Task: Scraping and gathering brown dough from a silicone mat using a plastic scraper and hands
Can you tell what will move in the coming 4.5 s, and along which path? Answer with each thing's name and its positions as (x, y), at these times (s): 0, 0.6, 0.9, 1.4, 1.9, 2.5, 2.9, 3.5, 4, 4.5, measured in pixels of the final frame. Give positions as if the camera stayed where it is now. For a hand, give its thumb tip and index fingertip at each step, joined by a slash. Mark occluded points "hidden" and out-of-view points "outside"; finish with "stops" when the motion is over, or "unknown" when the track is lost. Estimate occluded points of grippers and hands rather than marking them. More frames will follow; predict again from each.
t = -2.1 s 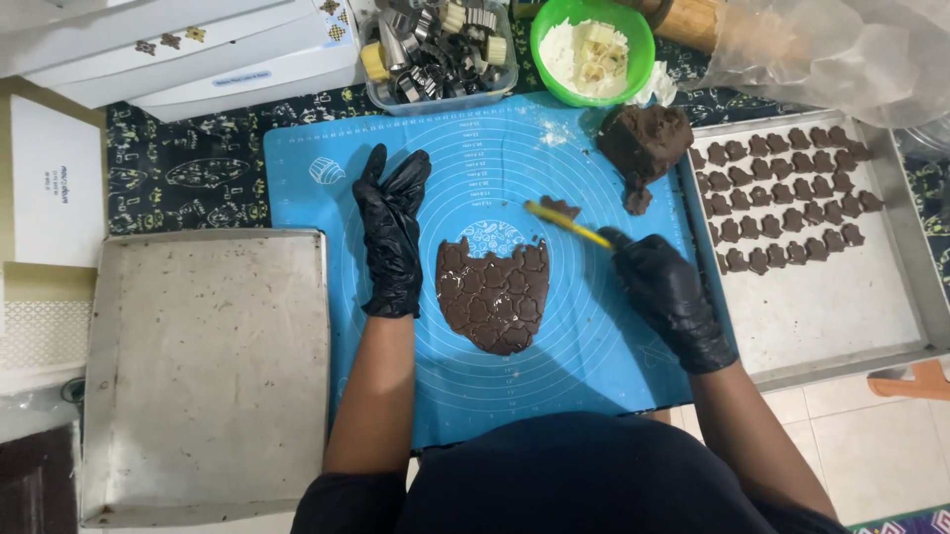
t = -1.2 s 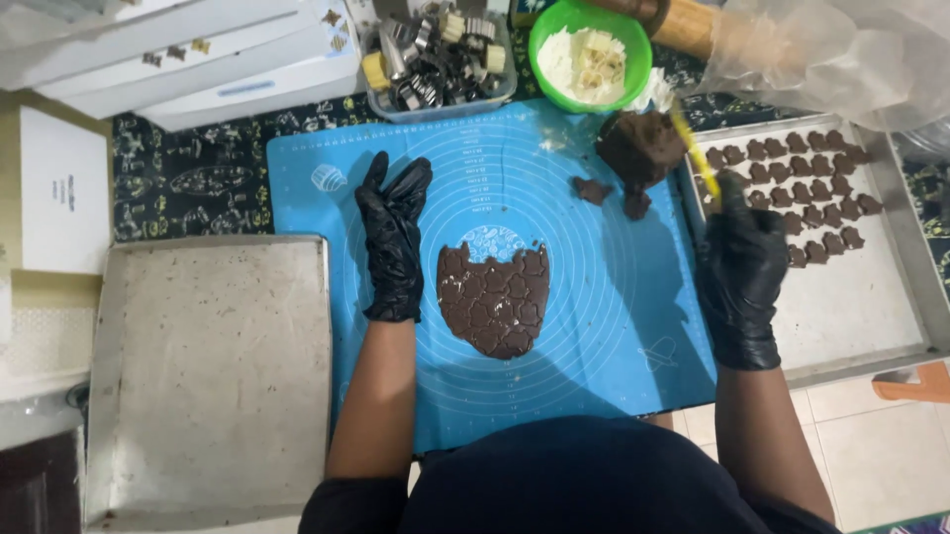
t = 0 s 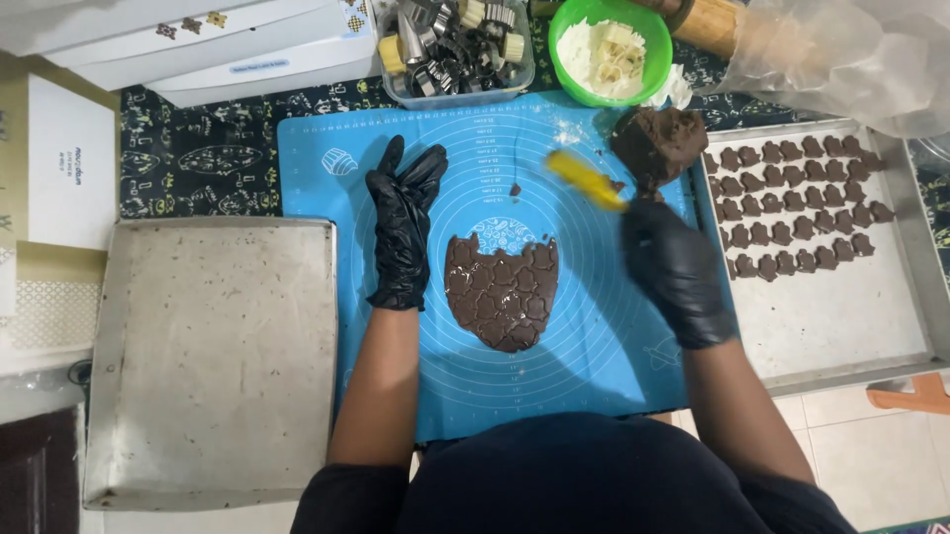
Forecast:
yellow plastic scraper: (604, 193) (741, 183) (698, 166) (730, 201) (540, 215) (676, 210) (553, 226) (485, 226) (514, 228) (527, 213)
tiny brown dough crumb: (515, 190) (515, 190) (515, 190) (515, 190) (490, 177) hidden hidden hidden hidden hidden
cut-out brown dough cookie: (462, 254) (462, 254) (462, 254) (462, 254) (462, 254) (462, 254) (462, 254) (462, 254) (464, 250) (472, 221)
left hand: (387, 168)/(400, 134) (374, 178)/(402, 142) (374, 177)/(404, 141) (375, 178)/(402, 141) (378, 180)/(406, 145) (373, 174)/(399, 142) (378, 172)/(398, 140) (339, 171)/(376, 143) (355, 172)/(382, 145) (426, 185)/(394, 142)
right hand: (618, 240)/(628, 220) (756, 205)/(757, 209) (720, 179)/(713, 194) (726, 240)/(733, 212) (554, 233)/(568, 219) (682, 247)/(690, 222) (579, 255)/(581, 216) (520, 242)/(498, 211) (533, 226)/(521, 201) (547, 211)/(540, 204)

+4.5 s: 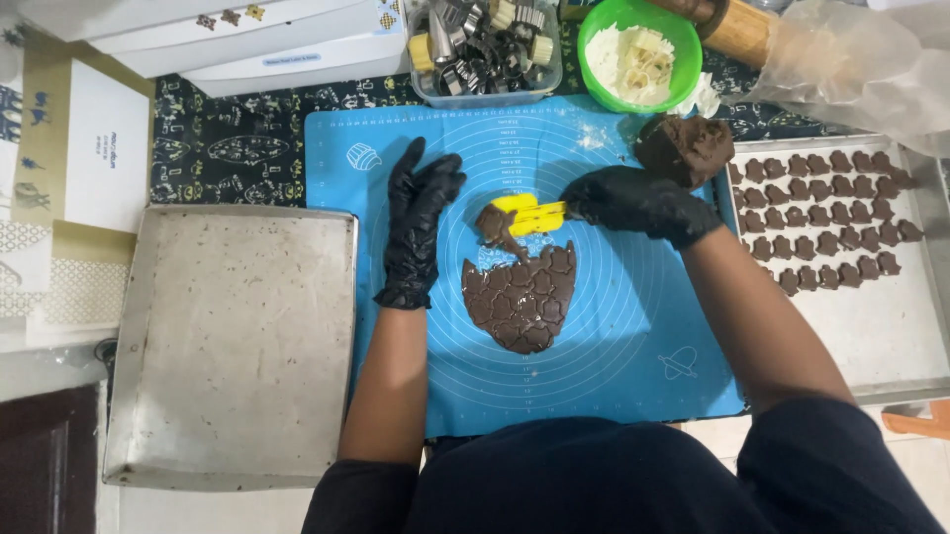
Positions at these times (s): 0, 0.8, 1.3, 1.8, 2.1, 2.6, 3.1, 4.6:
yellow plastic scraper: (548, 217) (548, 219) (546, 226) (560, 222) (565, 230) stops
cut-out brown dough cookie: (493, 223) (498, 189) (498, 194) (505, 198) (515, 212) (511, 208) (508, 202) hidden
curled brown dough scrap: (514, 248) (503, 212) (501, 216) (509, 219) hidden hidden hidden (507, 219)
left hand: (448, 185)/(419, 141) (491, 197)/(414, 141) (443, 167)/(420, 145) (500, 206)/(429, 145) (504, 214)/(458, 148) (486, 210)/(449, 146) (504, 214)/(432, 145) (424, 185)/(432, 150)
right hand: (567, 215)/(560, 208) (566, 248)/(571, 223) (560, 250)/(569, 228) (570, 221)/(575, 182) (520, 200)/(509, 178) (526, 175)/(517, 157) (542, 220)/(520, 184) unknown

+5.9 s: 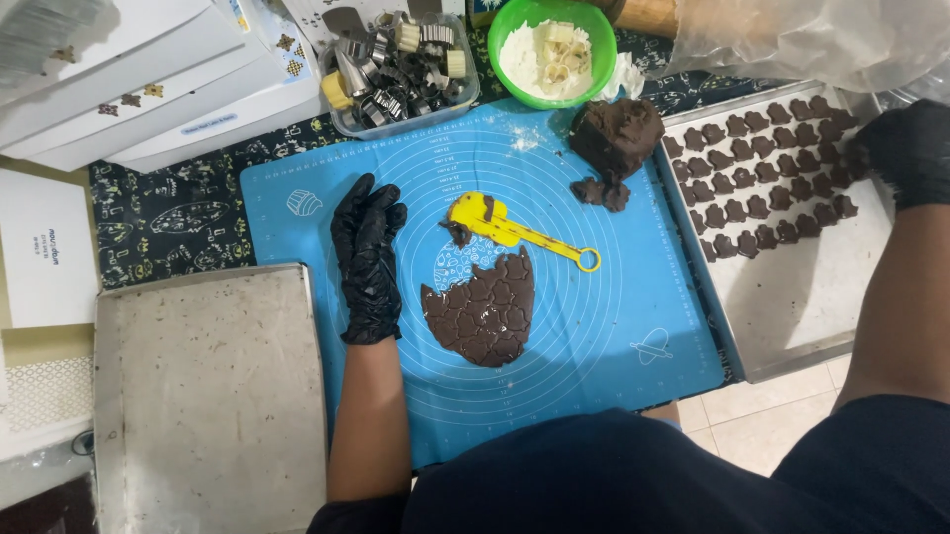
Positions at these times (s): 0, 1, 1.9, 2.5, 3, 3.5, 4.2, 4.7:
yellow plastic scraper: (522, 233) (522, 233) (595, 210) (587, 241) (585, 289) stops
right hand: (856, 149)/(873, 148) (889, 139)/(887, 126) (613, 236)/(619, 212) (618, 267)/(624, 248) (461, 254)/(448, 215) (522, 243)/(517, 240) (556, 159)/(558, 148) (620, 234)/(605, 186)

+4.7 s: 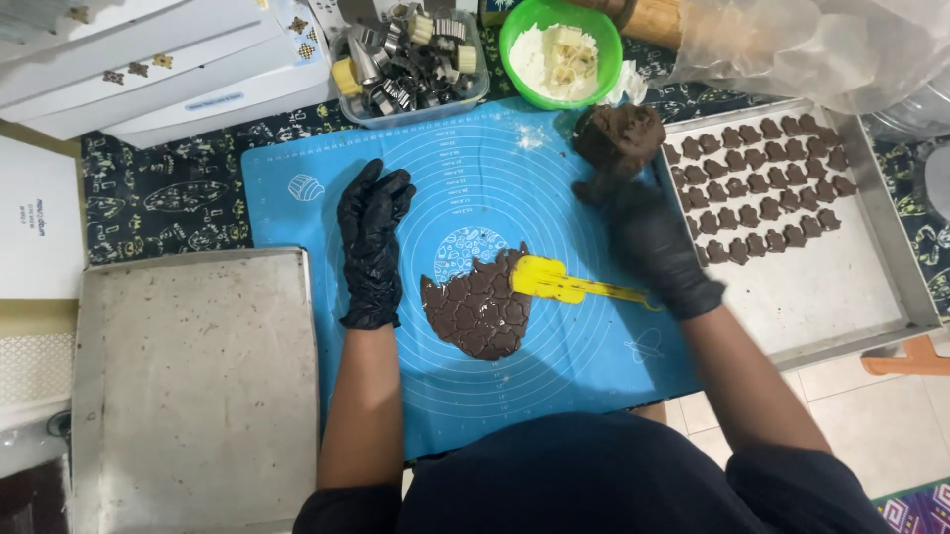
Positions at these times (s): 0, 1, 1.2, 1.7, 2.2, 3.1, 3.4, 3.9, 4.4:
yellow plastic scraper: (585, 285) (563, 234) (540, 217) (546, 241) (574, 273) (567, 263) (527, 253) (521, 246) (551, 236)
cut-out brown dough cookie: (508, 263) (508, 263) (508, 263) (508, 263) (508, 263) (513, 235) (472, 225) (463, 219) (461, 223)
left hand: (377, 209)/(376, 166) (414, 194)/(462, 176) (411, 196)/(449, 177) (407, 195)/(450, 175) (409, 194)/(454, 176) (464, 227)/(441, 170) (470, 224)/(449, 174) (469, 233)/(433, 179) (469, 237)/(446, 182)
right hand: (616, 236)/(603, 188) (583, 249)/(587, 239) (558, 225)/(559, 206) (570, 259)/(568, 239) (589, 300)/(595, 275) (591, 280)/(586, 256) (546, 278)/(550, 252) (544, 272)/(542, 252) (562, 249)/(566, 235)

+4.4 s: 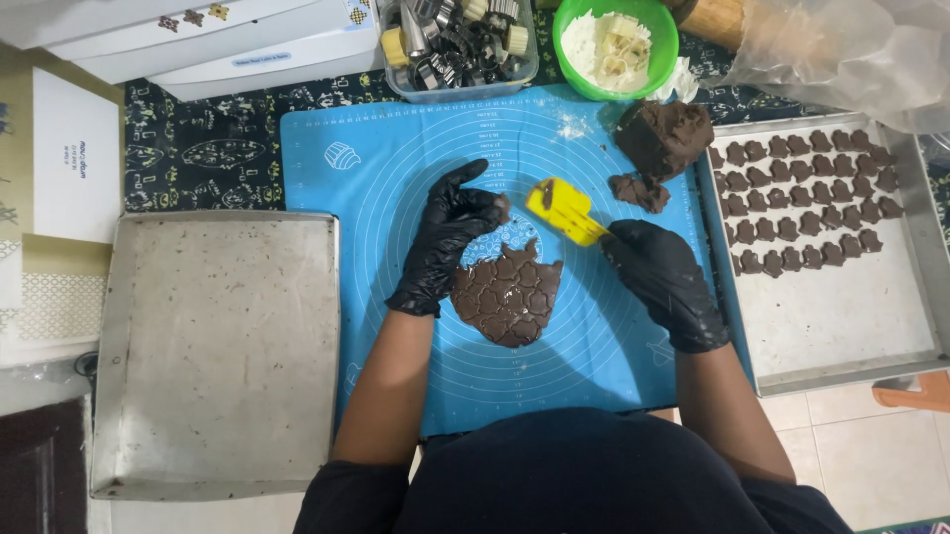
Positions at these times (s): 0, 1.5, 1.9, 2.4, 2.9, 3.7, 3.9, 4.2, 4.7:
yellow plastic scraper: (586, 230) (595, 239) (595, 239) (595, 239) (595, 239) (712, 187) (706, 181) (745, 195) (625, 245)
cut-out brown dough cookie: (500, 206) hidden (905, 232) (887, 236) stops
left hand: (503, 222)/(485, 164) (486, 198)/(500, 166) (425, 176)/(437, 145) (424, 179)/(437, 148) (408, 172)/(429, 144) (409, 171)/(436, 140) stops
right hand: (596, 244)/(600, 231) (634, 236)/(635, 210) (900, 227)/(904, 223) (878, 229)/(889, 230) (896, 206)/(882, 231) (704, 216)/(707, 218) (693, 205)/(700, 215) (734, 206)/(718, 218) (636, 294)/(641, 263)

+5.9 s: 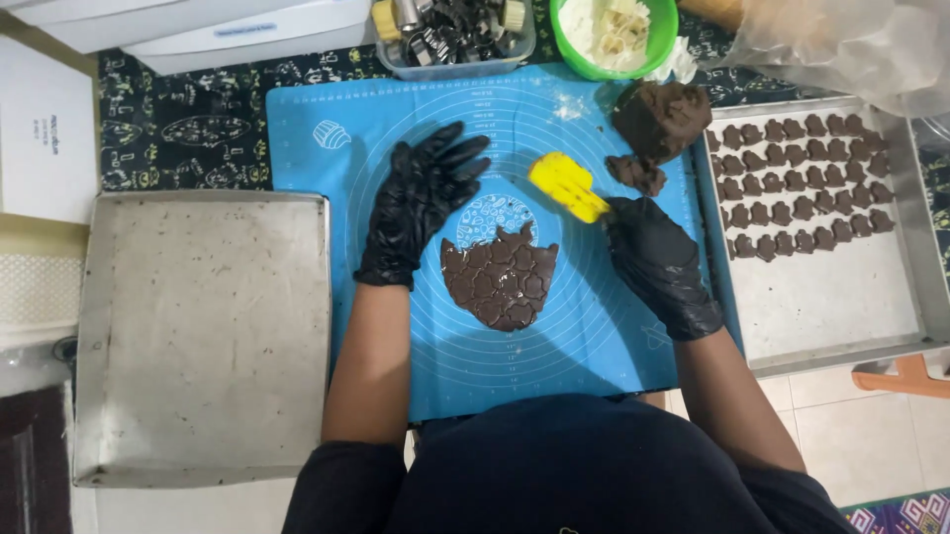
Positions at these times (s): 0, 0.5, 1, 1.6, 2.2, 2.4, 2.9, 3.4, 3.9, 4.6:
yellow plastic scraper: (591, 208) (545, 208) (577, 243) (561, 258) (572, 259) (578, 239) (561, 226) (582, 207) stops
cut-out brown dough cookie: (505, 248) (505, 248) (505, 248) (502, 248) (511, 241) (517, 217) (504, 195) (503, 200) (604, 234) (747, 282)
flat ragged brown dough piece: (539, 261) (539, 261) (539, 261) (536, 258) (541, 255) (546, 231) (525, 212) (543, 193) stops
left hand: (400, 144)/(458, 123) (392, 146)/(466, 127) (402, 148)/(462, 134) (407, 146)/(460, 134) (411, 144)/(463, 129) (474, 196)/(479, 141) (476, 182)/(481, 152) (507, 215)/(493, 149) (479, 187)/(479, 143) (428, 158)/(432, 128)
right hand: (602, 228)/(611, 204) (560, 233)/(565, 204) (603, 262)/(590, 236) (575, 273)/(575, 256) (583, 264)/(577, 238) (582, 251)/(582, 230) (569, 242)/(572, 223) (558, 232)/(571, 179) (632, 229)/(644, 197) (748, 278)/(739, 267)

